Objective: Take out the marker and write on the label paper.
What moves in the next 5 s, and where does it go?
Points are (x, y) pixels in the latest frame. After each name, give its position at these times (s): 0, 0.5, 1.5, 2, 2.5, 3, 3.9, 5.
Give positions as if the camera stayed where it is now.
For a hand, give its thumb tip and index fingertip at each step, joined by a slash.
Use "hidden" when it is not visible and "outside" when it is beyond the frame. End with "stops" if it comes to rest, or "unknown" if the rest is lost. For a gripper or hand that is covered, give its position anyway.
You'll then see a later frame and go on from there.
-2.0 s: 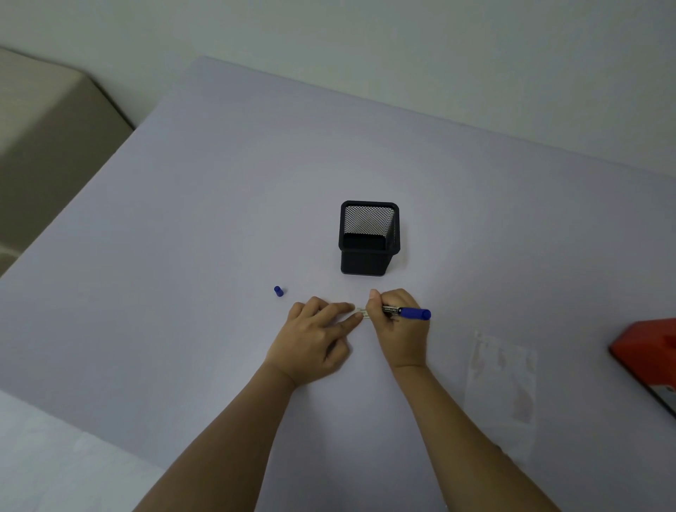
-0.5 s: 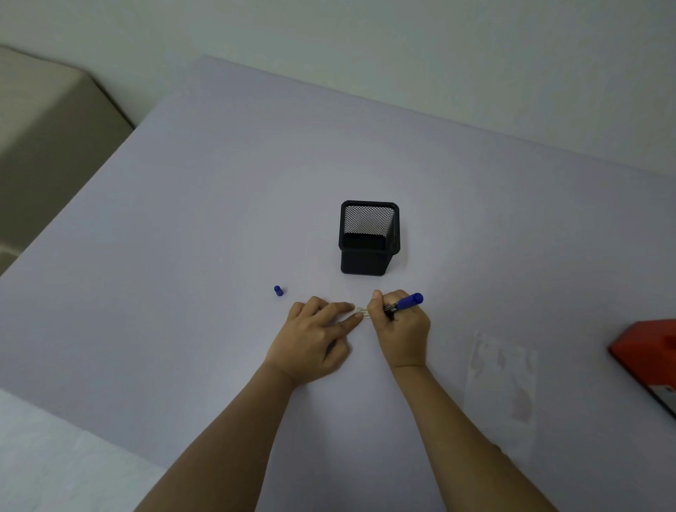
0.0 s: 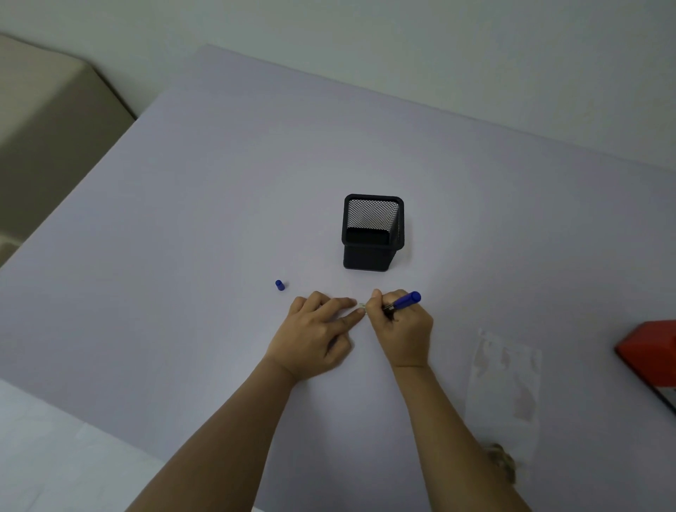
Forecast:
blue marker: (397, 304) (403, 303) (399, 305) (410, 303) (465, 297) (485, 338) (482, 351) (450, 217)
small blue marker cap: (280, 285) (280, 285) (280, 285) (280, 285) (280, 285) (309, 300) (393, 343) (388, 238)
left hand: (344, 331)/(360, 311) (344, 331)/(359, 310) (344, 329)/(359, 309) (344, 329)/(359, 308) (346, 325)/(361, 305) (312, 303)/(323, 280) (383, 340)/(401, 326) (365, 222)/(376, 227)
right hand: (377, 291)/(380, 313) (382, 289)/(383, 310) (379, 289)/(381, 308) (387, 285)/(385, 304) (439, 279)/(422, 296) (464, 324)/(454, 328) (468, 343)/(485, 335) (487, 193)/(490, 194)

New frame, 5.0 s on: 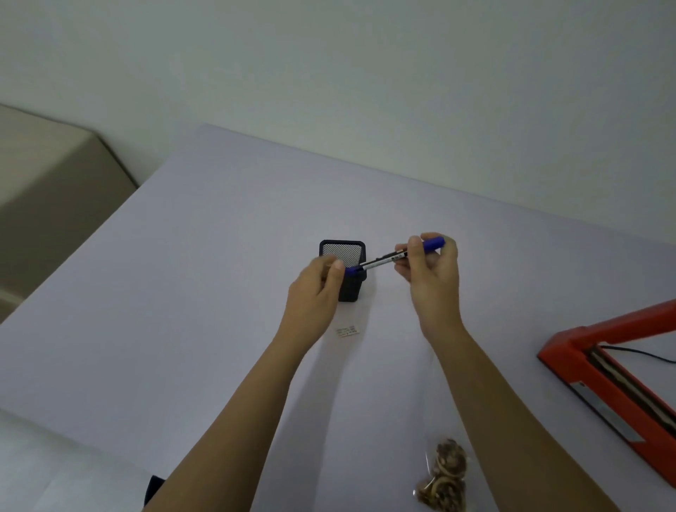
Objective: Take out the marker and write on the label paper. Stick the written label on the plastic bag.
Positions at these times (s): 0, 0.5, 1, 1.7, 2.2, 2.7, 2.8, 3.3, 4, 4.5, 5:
blue marker: (395, 255) (343, 264) (348, 259) stops
small white written label: (348, 330) (348, 330) (348, 330) (350, 332) (346, 326) (405, 386) (425, 408) (491, 507) outside outside outside
left hand: (335, 260)/(343, 264) (322, 271)/(326, 277) (305, 294)/(305, 290) (340, 334)/(338, 335) (335, 329)/(334, 332) (386, 370)/(391, 362) (402, 385)/(398, 365) (447, 452)/(462, 453) outside (499, 493)/(524, 506) (483, 468)/(510, 484)
right hand: (416, 238)/(418, 239) (341, 252)/(344, 247) (394, 285)/(399, 271) (358, 337)/(358, 325) (357, 329)/(350, 321) (415, 387)/(408, 376) (432, 403)/(435, 382) (469, 471)/(465, 439) outside/(550, 510) outside/(544, 483) (527, 508)/(526, 475)

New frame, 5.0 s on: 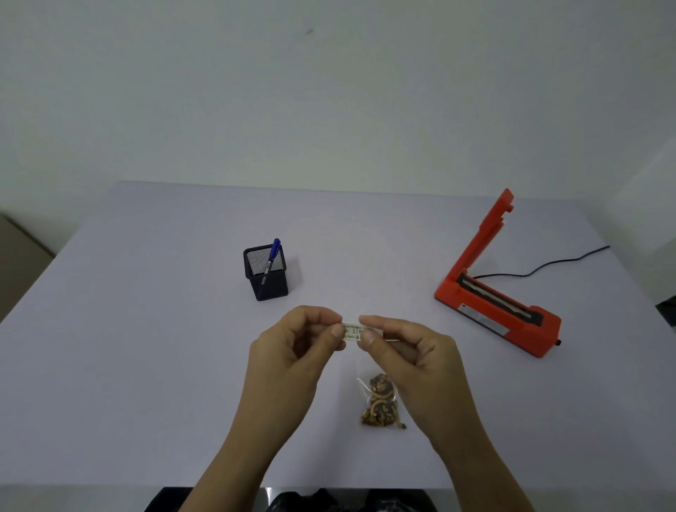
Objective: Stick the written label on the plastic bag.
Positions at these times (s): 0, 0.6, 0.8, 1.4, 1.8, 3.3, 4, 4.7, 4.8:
small white written label: (355, 333) (357, 327) (359, 328) (349, 324) (293, 326) (365, 329) (381, 340) stops
white label backing paper: hidden hidden hidden (354, 318) (323, 318) (275, 325) stops
left hand: (336, 326)/(344, 323) (338, 325)/(346, 325) (348, 322)/(347, 323) (327, 327)/(332, 326) (275, 328)/(281, 327) (353, 332)/(357, 330) (371, 336)/(372, 337) stops
right hand: (363, 338)/(358, 320) (366, 331)/(360, 315) (370, 334)/(360, 316) (380, 327)/(363, 313) (333, 320)/(328, 313) (407, 333)/(409, 327) (398, 348)/(393, 332) (398, 347)/(392, 344) (397, 346)/(392, 344)

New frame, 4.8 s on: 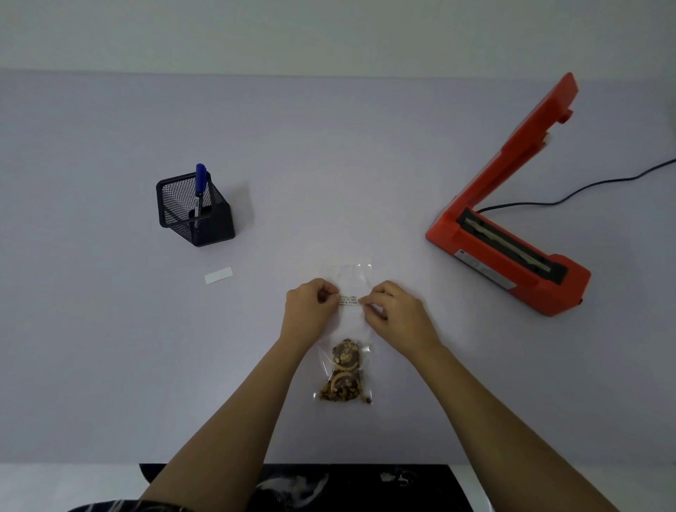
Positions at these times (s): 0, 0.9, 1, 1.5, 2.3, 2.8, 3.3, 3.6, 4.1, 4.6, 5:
left hand: (334, 295)/(336, 294) (350, 317)/(351, 300) (351, 318)/(351, 301) (347, 325)/(338, 301) (337, 324)/(330, 308) (337, 322)/(330, 302) (335, 322)/(327, 295) (334, 323)/(327, 295) (335, 324)/(328, 295) (337, 322)/(335, 298) (337, 319)/(337, 301)
right hand: (365, 306)/(360, 301) (363, 308)/(359, 304) (364, 308)/(359, 303) (362, 309)/(358, 303) (363, 316)/(348, 296) (366, 318)/(353, 298) (365, 318)/(357, 296) (368, 320)/(356, 301) stops

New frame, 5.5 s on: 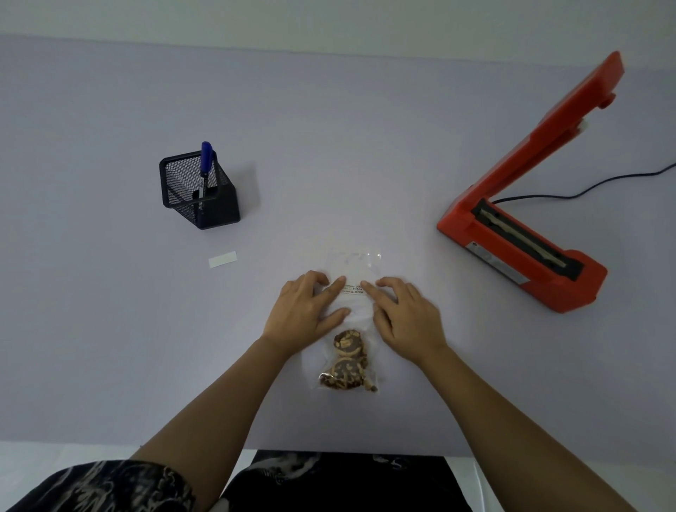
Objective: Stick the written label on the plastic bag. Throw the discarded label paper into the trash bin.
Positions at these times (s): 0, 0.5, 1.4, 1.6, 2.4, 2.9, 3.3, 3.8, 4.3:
blue marker: (205, 174) (205, 174) (205, 174) (205, 174) (205, 174) (205, 174) (205, 174) (205, 174) (278, 74)
small white written label: (353, 289) (353, 289) (341, 93) (343, 78) stops
clear plastic bag of dried pieces: (352, 321) (349, 316) (338, 138) (340, 116) (342, 114) stops
black mesh pen holder: (201, 189) (201, 189) (201, 189) (201, 189) (201, 189) (201, 189) (201, 189) (199, 189) (274, 92)
left hand: (345, 308)/(338, 277) (321, 293)/(311, 286) (312, 122)/(309, 114) (318, 105)/(314, 99) (322, 97)/(310, 94) (295, 151)/(287, 142) (157, 228)/(171, 228) (161, 179)/(178, 197) (241, 71)/(250, 93)
right hand: (378, 305)/(367, 281) (363, 339)/(382, 312) (336, 169)/(365, 135) (338, 141)/(363, 115) (341, 132)/(365, 113) (309, 191)/(322, 167) (281, 252)/(304, 225) (287, 251)/(304, 218) (308, 178)/(330, 152)

